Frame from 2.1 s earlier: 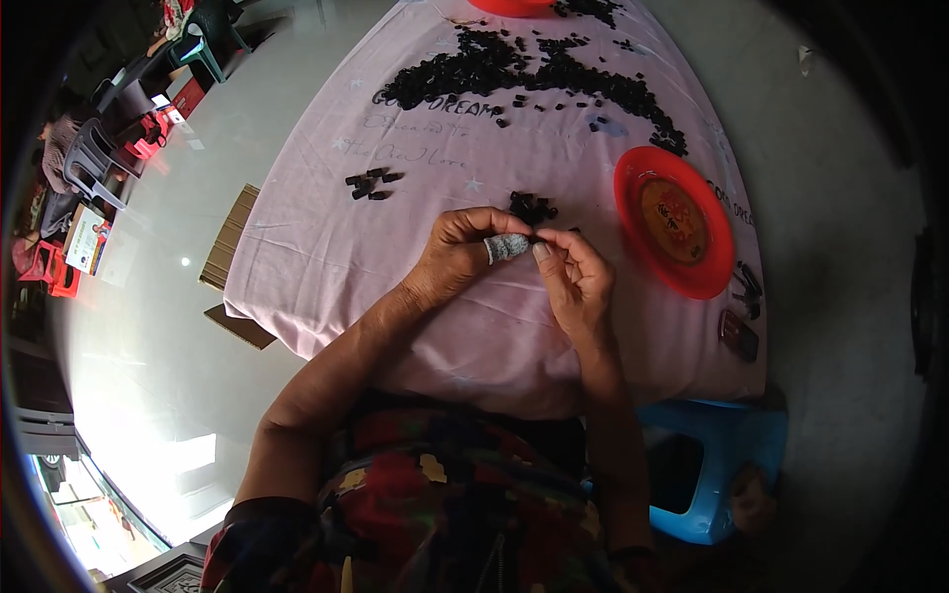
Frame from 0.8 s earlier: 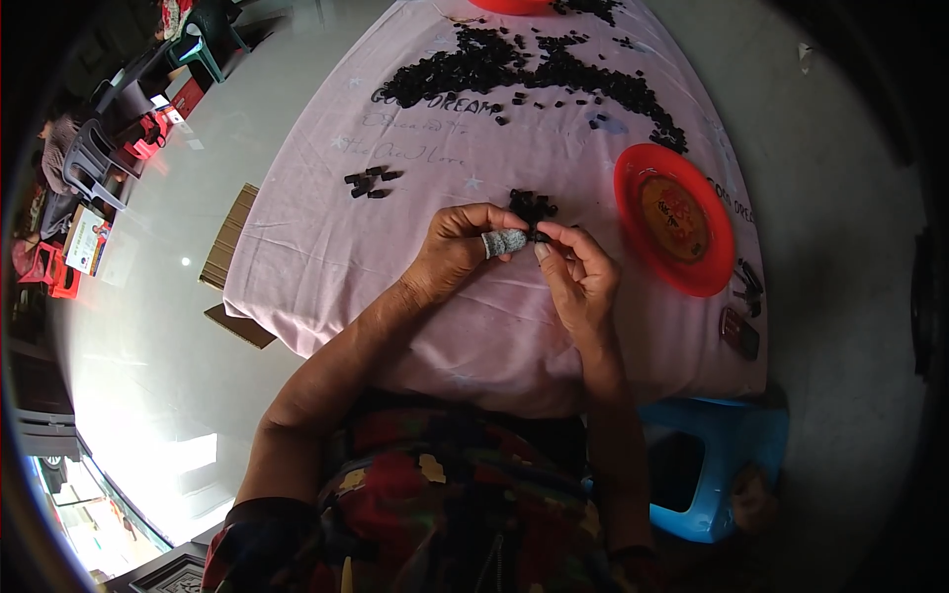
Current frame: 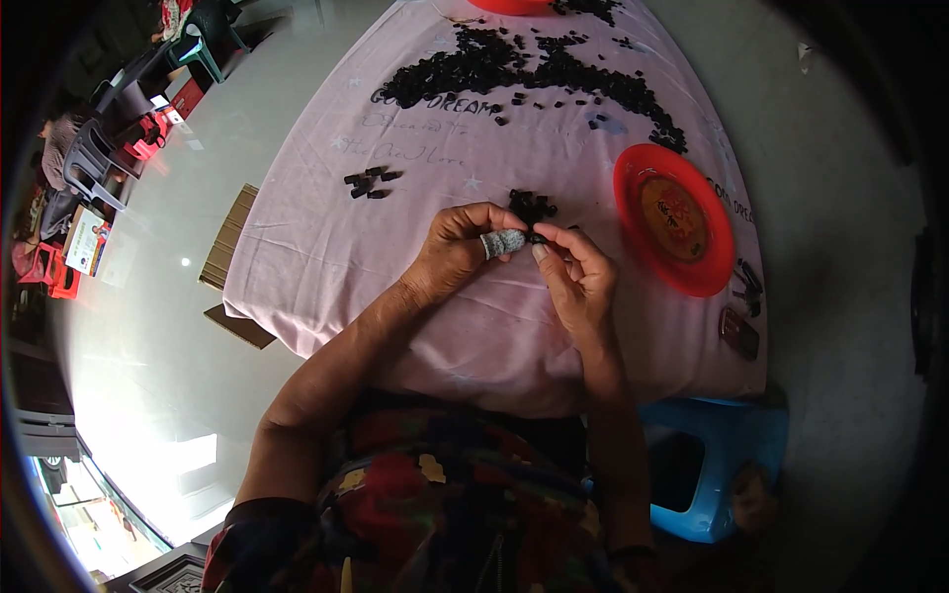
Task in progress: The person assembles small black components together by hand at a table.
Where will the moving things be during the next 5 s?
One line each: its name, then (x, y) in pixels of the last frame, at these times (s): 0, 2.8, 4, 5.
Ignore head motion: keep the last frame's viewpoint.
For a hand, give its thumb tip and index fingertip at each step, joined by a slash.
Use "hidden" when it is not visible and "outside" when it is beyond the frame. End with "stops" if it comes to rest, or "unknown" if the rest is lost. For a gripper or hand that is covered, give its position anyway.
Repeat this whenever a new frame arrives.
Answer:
small black plastic component body: (529, 237) (559, 272) (553, 210) (552, 209)
small black plastic cap: (538, 239) hidden (560, 212) (561, 210)
left hand: (515, 238)/(524, 228) (539, 273)/(555, 264) (537, 208)/(545, 202) (534, 208)/(545, 200)
right hand: (540, 250)/(540, 226) (697, 371)/(703, 353) (562, 218)/(562, 202) (564, 217)/(562, 202)

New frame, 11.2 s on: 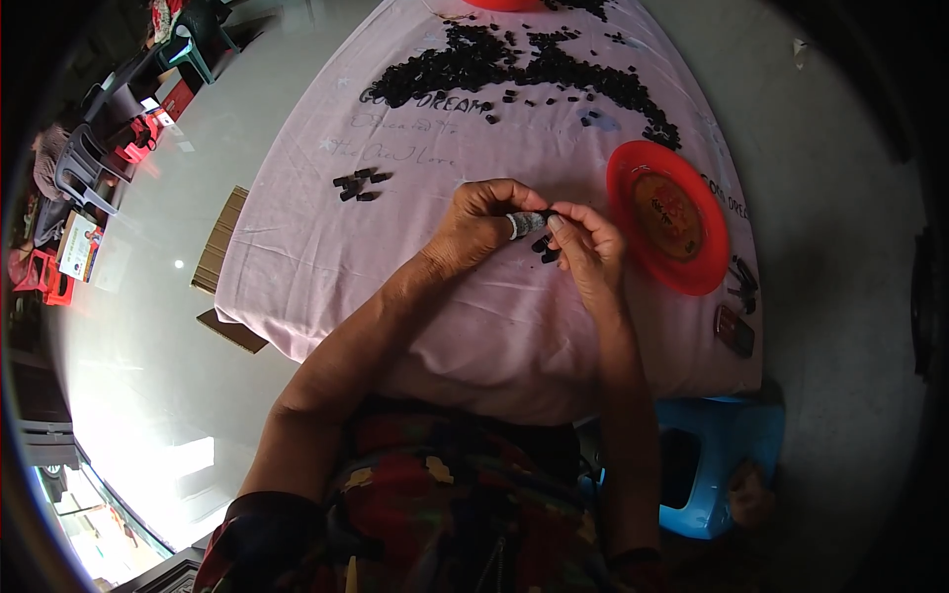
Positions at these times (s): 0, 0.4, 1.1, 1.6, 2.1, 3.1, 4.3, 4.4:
left hand: (528, 220)/(542, 209) (526, 210)/(538, 198) (528, 211)/(539, 203) (528, 212)/(540, 204) (528, 210)/(539, 204) (525, 211)/(536, 204) (529, 228)/(540, 227) (531, 232)/(541, 232)
right hand: (554, 218)/(554, 207) (554, 220)/(555, 207) (556, 220)/(556, 200) (555, 222)/(556, 204) (554, 220)/(555, 200) (553, 220)/(550, 203) (538, 242)/(531, 217) (539, 244)/(533, 222)

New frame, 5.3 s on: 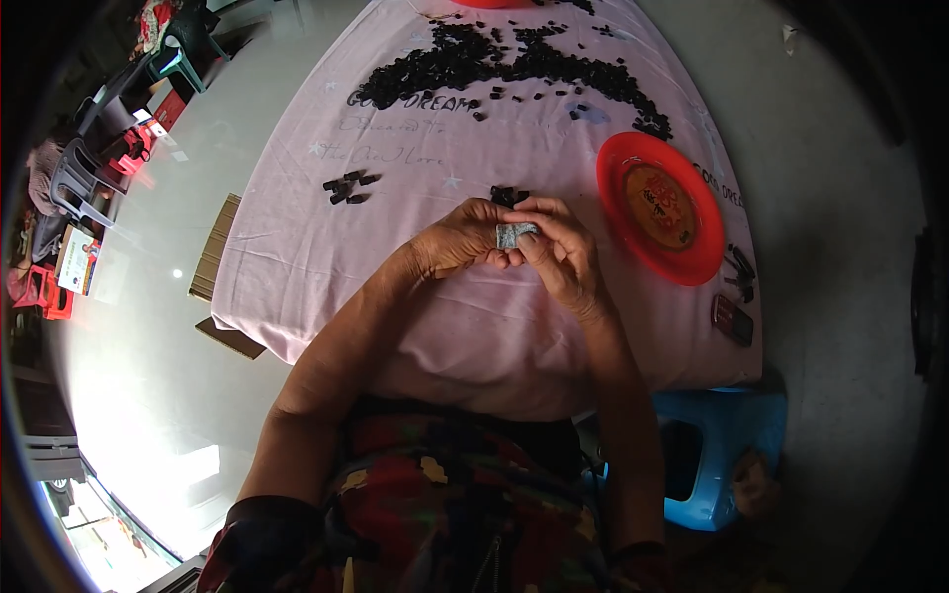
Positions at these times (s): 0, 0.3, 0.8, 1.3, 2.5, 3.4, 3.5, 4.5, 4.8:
left hand: (524, 236)/(540, 231) (524, 237)/(537, 232) (519, 216)/(534, 224) (516, 205)/(528, 219) (507, 214)/(522, 205) (511, 218)/(532, 223) (511, 218)/(532, 223) (515, 218)/(531, 217) (525, 222)/(541, 224)
right hand: (526, 240)/(513, 215) (523, 235)/(512, 220) (525, 230)/(521, 208) (535, 224)/(540, 209) (537, 229)/(538, 207) (528, 230)/(536, 208) (529, 232)/(536, 211) outside/(552, 590) outside

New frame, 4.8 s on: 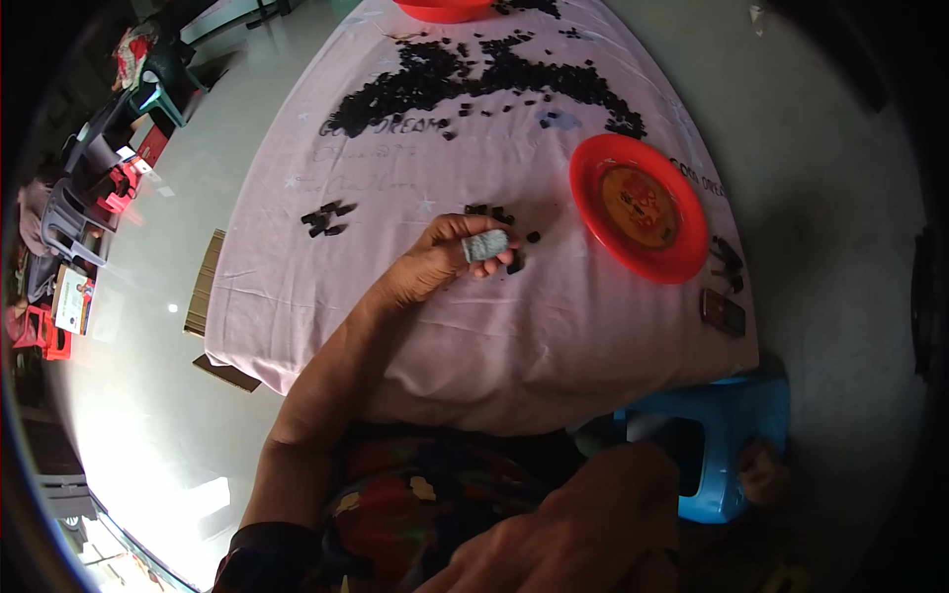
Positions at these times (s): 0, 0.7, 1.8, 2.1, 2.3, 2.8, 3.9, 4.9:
right hand: outside outside (509, 254)/(506, 233) (506, 255)/(501, 233) (503, 256)/(501, 234) (512, 249)/(514, 227) (516, 248)/(516, 226) (503, 253)/(509, 220)

